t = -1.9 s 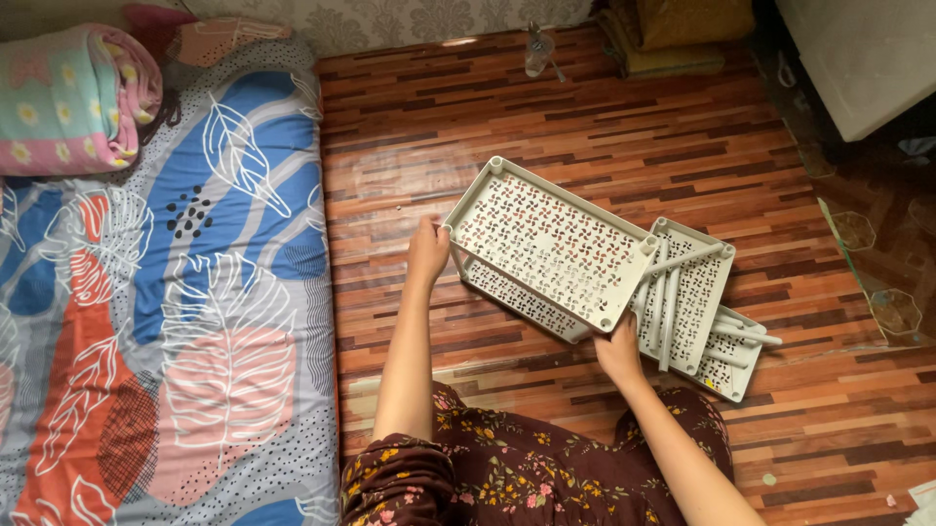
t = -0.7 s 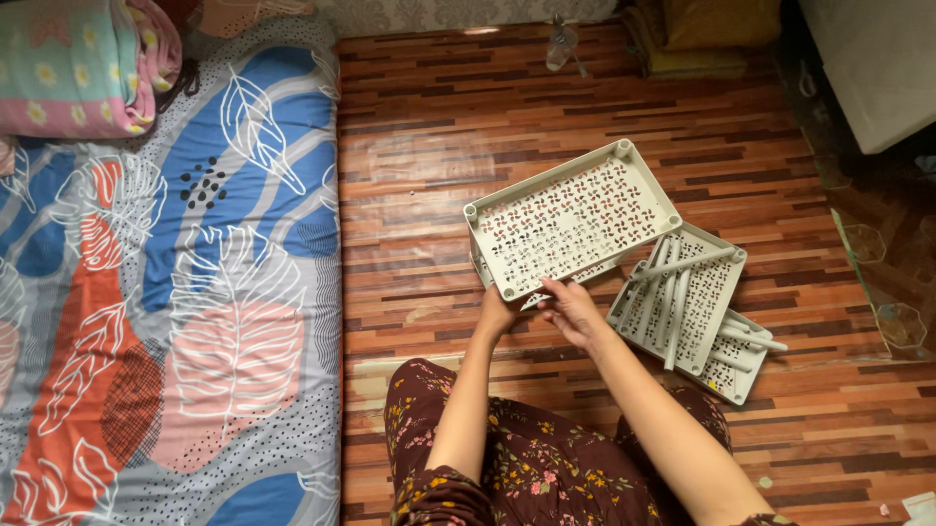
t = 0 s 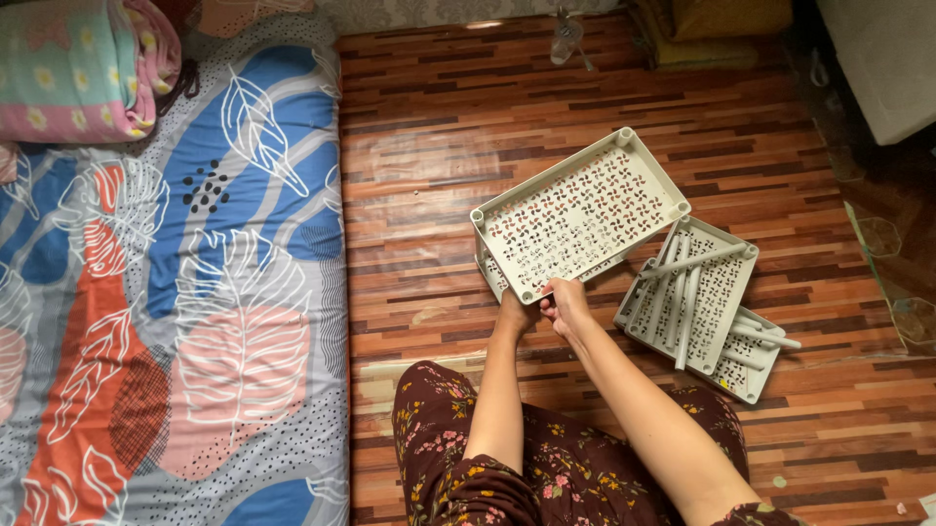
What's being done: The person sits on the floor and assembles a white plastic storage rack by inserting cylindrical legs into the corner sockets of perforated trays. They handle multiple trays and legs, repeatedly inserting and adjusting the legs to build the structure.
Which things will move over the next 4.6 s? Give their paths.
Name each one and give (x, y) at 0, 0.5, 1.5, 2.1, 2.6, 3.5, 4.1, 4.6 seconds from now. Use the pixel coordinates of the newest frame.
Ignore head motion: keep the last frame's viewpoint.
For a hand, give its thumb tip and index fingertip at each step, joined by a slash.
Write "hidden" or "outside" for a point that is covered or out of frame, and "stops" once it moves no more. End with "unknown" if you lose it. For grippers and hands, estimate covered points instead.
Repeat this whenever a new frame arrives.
white rack base tray with legs: (563, 273) (567, 271) (566, 278) (567, 279) (575, 273) (555, 285) (556, 307) hidden
left hand: (543, 288)/(546, 283) (527, 277)/(532, 270) (529, 281)/(518, 272) (512, 269)/(518, 272) (536, 286)/(522, 271) (483, 253)/(480, 229) (524, 289)/(527, 279) (533, 289)/(531, 280)
right hand: (546, 287)/(546, 286) (520, 310)/(516, 269) (539, 320)/(522, 285) (519, 295)/(518, 285) (514, 295)/(520, 288) (529, 318)/(532, 309) (622, 318)/(605, 319) (519, 302)/(505, 286)

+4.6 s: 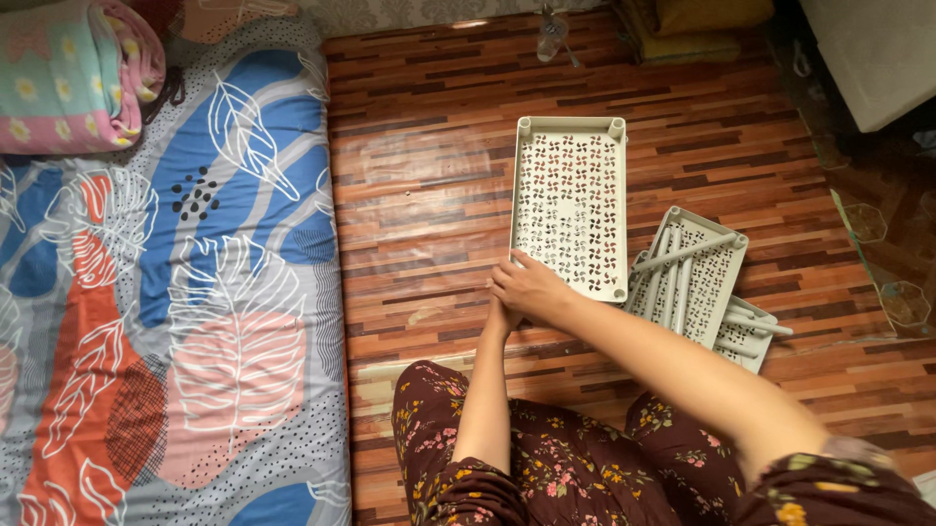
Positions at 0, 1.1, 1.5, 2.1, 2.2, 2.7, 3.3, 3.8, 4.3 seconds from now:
white perforated tray: (570, 209) (577, 213) (580, 215) (575, 211) (571, 206) (568, 211) (564, 207) (555, 210) (535, 216)
white rack base tray with legs: hidden (563, 287) (564, 288) (561, 310) (561, 310) (558, 310) (554, 307) (556, 311) (562, 295)
left hand: (526, 286)/(524, 276) (535, 282)/(529, 273) (535, 279)/(532, 275) (533, 284)/(535, 282) (529, 284)/(531, 281) (519, 277)/(519, 280) (517, 274)/(517, 276) (516, 281)/(519, 285) (544, 315)/(518, 280)
right hand: (513, 299)/(498, 283) (511, 300)/(515, 295) (519, 305)/(523, 291) (608, 238)/(609, 241) (606, 236)/(612, 240) (606, 241)/(602, 245) (601, 311)/(598, 288) (598, 300)/(592, 288) (625, 294)/(642, 278)

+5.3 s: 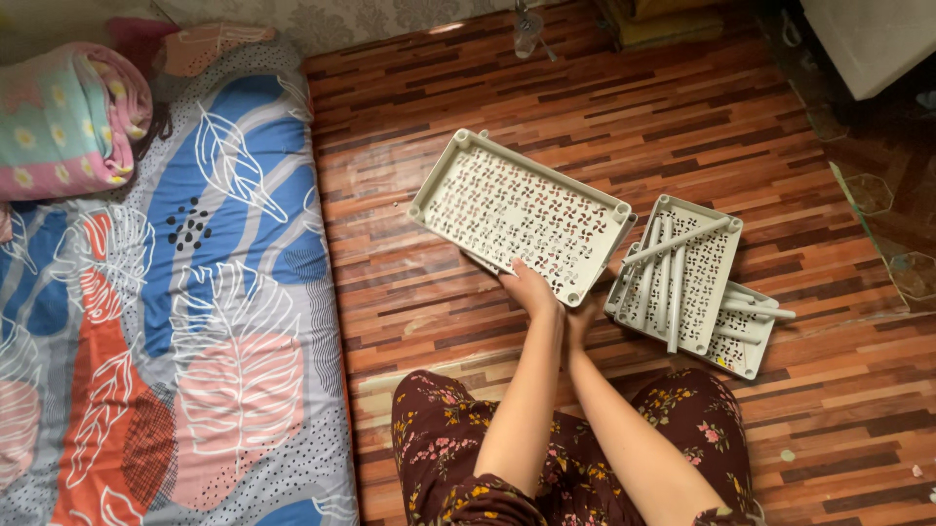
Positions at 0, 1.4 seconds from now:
white rack base tray with legs: (519, 272) (558, 290)
left hand: (514, 260)/(512, 254) (561, 282)/(545, 265)
right hand: (555, 286)/(565, 272) (598, 276)/(602, 264)

